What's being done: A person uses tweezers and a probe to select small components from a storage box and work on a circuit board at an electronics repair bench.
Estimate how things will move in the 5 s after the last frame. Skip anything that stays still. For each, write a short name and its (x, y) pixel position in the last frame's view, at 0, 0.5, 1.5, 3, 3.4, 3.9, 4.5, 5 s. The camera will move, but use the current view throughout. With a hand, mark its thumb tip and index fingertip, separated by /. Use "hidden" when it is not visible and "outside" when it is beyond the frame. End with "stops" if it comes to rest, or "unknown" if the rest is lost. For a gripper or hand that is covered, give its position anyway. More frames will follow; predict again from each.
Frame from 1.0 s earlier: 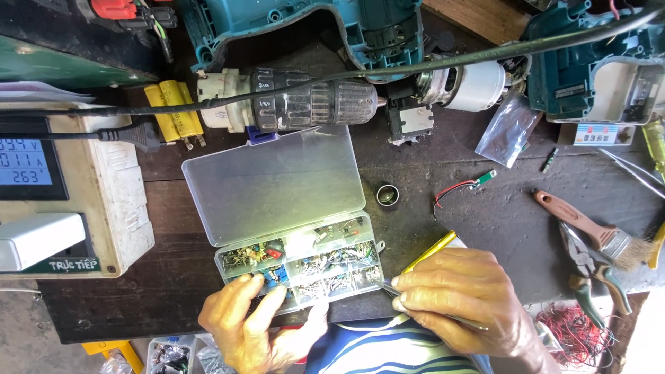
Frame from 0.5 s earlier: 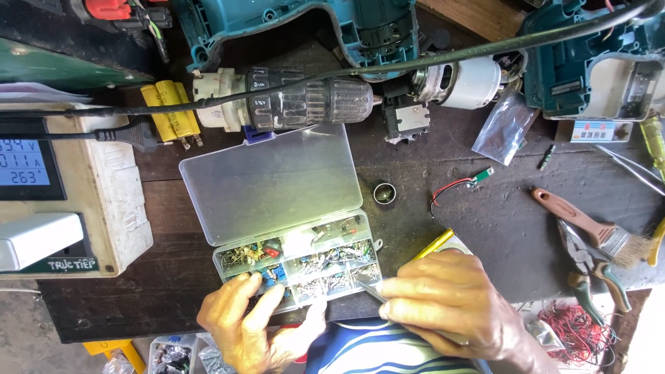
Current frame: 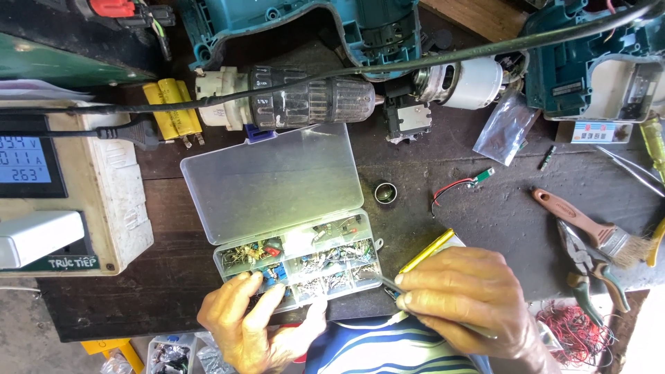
metal tweezers: (436, 311) (412, 316) (406, 318) (531, 233) (484, 232) (454, 249) (453, 215) (479, 219)
small green component: hidden hidden hidden (391, 238) (369, 203) (371, 218) (370, 206) (389, 225)
left hand: (324, 296)/(277, 288) (324, 294)/(279, 286) (324, 296)/(278, 288) (387, 250)/(392, 234) (360, 216)/(373, 210) (362, 216)/(365, 220) (365, 205)/(368, 212) (379, 226)/(383, 229)
right hand: (411, 315)/(405, 302) (397, 324)/(383, 311) (387, 326)/(380, 313) (500, 235)/(502, 218) (435, 234)/(441, 214) (379, 227)/(382, 210) (384, 216)/(376, 193) (410, 239)/(390, 220)

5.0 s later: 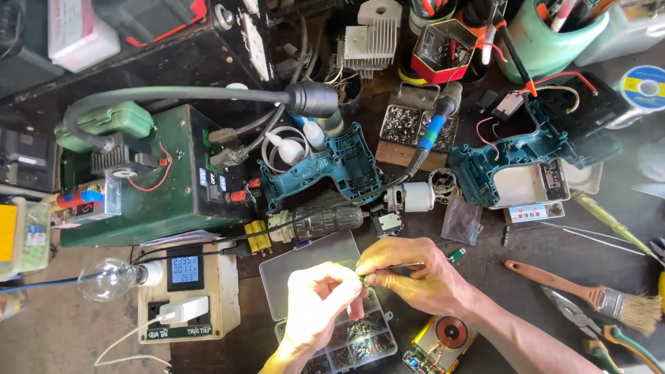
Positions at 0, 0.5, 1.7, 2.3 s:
metal tweezers: (403, 268) (379, 250) (363, 249) (362, 246)
small green component: (361, 278) (340, 265) (327, 271) (327, 259)
left hand: (359, 282)/(364, 285) (339, 272)/(342, 270) (328, 281)/(329, 271) (326, 267)/(330, 260)
right hand: (366, 281)/(355, 273) (343, 264)/(335, 262) (332, 269)/(321, 264) (329, 260)/(324, 254)

